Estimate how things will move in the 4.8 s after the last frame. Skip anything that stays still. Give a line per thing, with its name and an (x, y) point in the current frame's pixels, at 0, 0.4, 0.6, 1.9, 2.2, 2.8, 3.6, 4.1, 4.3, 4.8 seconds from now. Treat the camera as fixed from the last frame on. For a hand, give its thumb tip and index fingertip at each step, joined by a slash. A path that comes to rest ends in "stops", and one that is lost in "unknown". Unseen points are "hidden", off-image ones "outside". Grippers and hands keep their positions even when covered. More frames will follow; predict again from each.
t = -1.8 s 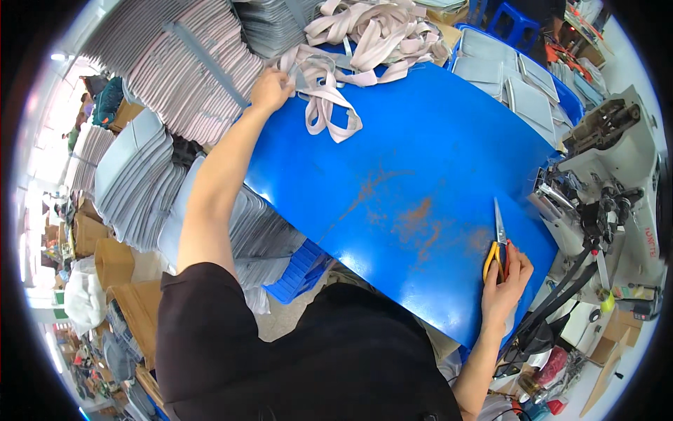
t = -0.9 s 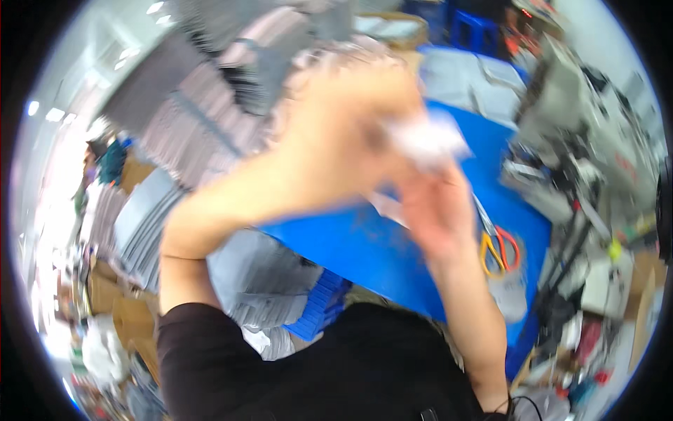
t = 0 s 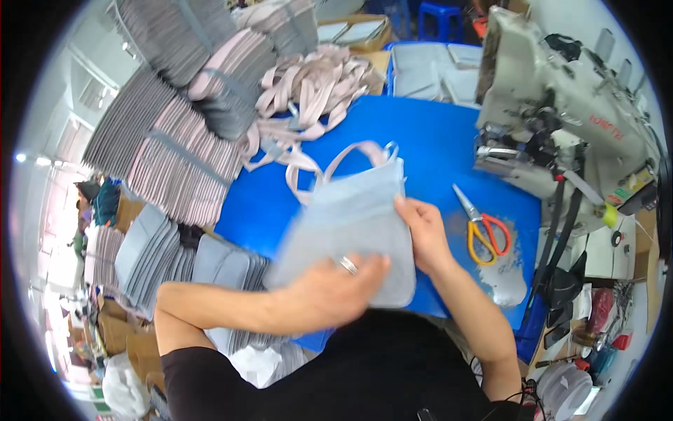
pink zipper loop: (360, 153) (425, 230) (420, 220) (407, 216) (435, 196) hidden hidden hidden hidden (465, 245)
grey fabric panel with mesh pocket: (347, 237) (385, 263) (393, 264) (386, 252) (406, 229) (433, 196) (426, 193) (434, 159) (427, 156) (446, 159)
left hand: (351, 290)/(378, 261) (416, 233)/(407, 214) (400, 213)/(395, 202) (380, 197)/(369, 190) (415, 162)/(406, 155) (462, 119)/(470, 113) (461, 112)/(469, 99) (439, 235)/(471, 212) (435, 224)/(469, 202) (418, 206)/(466, 196)
right hand: (399, 200)/(384, 211) (418, 247)/(421, 245) (426, 251)/(435, 251) (426, 252)/(436, 255) (441, 231)/(434, 223) (480, 181)/(468, 176) (484, 167)/(473, 168) (491, 165)/(480, 167) (490, 167)/(477, 165) (481, 207)/(476, 189)

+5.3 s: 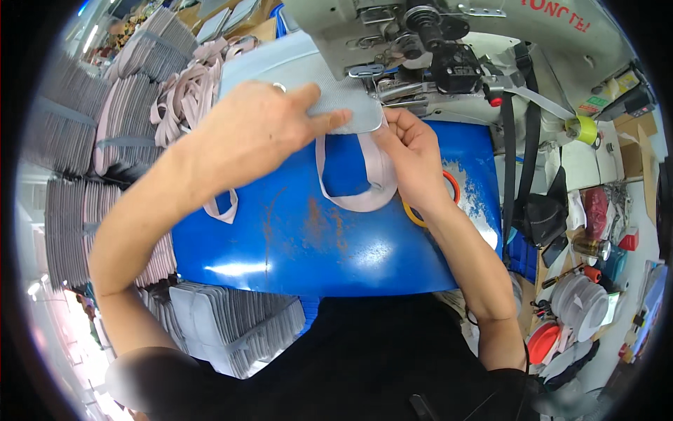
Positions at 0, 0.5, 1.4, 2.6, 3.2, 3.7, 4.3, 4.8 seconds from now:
pink zipper loop: (368, 195) (373, 178) (400, 228) (380, 155) (388, 168) (395, 240) (342, 171) (375, 175)
grey fabric panel with mesh pocket: (300, 84) (265, 98) (327, 161) (281, 143) (354, 185) (329, 168) (323, 101) (282, 125)
left hand: (292, 133)/(346, 115) (324, 139)/(355, 107) (305, 224)/(360, 196) (342, 154)/(362, 116) (355, 256)/(379, 226) (310, 247)/(368, 222) (297, 139)/(347, 118) (344, 151)/(361, 114)
right hand: (375, 127)/(366, 117) (375, 126)/(367, 116) (397, 221)/(385, 190) (377, 132)/(368, 116) (381, 197)/(371, 182) (398, 215)/(384, 197) (372, 127)/(362, 120) (375, 121)/(365, 117)

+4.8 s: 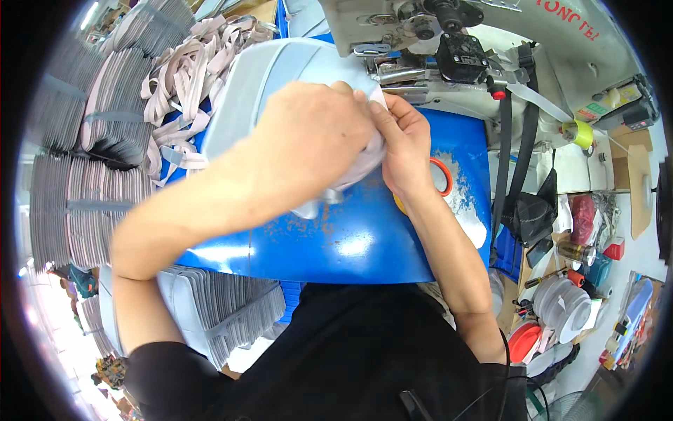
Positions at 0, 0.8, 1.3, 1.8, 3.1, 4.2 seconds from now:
pink zipper loop: (368, 158) (372, 185) (372, 180) (371, 174) (379, 148) (368, 122)
grey fabric panel with mesh pocket: (276, 100) (296, 131) (295, 134) (294, 132) (305, 115) (299, 131)
left hand: (339, 131)/(359, 94) (336, 196)/(359, 163) (332, 188)/(352, 159) (320, 179)/(336, 149) (364, 166)/(381, 142) (318, 108)/(361, 90)
right hand: (372, 104)/(362, 99) (385, 201)/(379, 194) (366, 159)/(372, 169) (360, 173)/(369, 186) (374, 142)/(367, 125) (371, 115)/(368, 103)

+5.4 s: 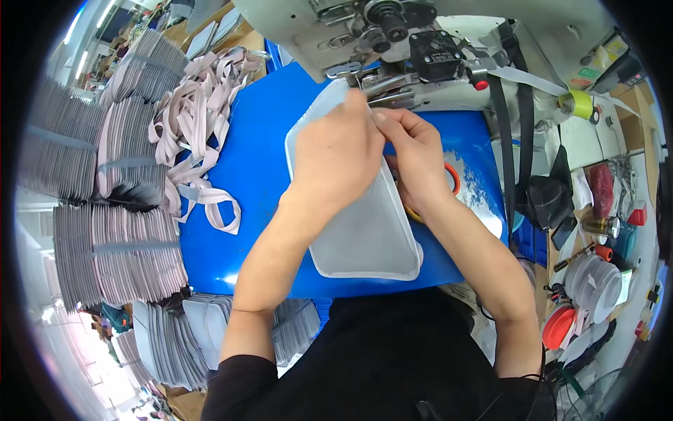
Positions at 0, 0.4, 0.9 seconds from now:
grey fabric panel with mesh pocket: (355, 200) (352, 196) (337, 175)
left hand: (369, 123)/(361, 114) (350, 163)/(369, 134) (295, 152)/(281, 125)
right hand: (372, 119)/(368, 115) (380, 152)/(365, 138) (372, 119)/(359, 116)

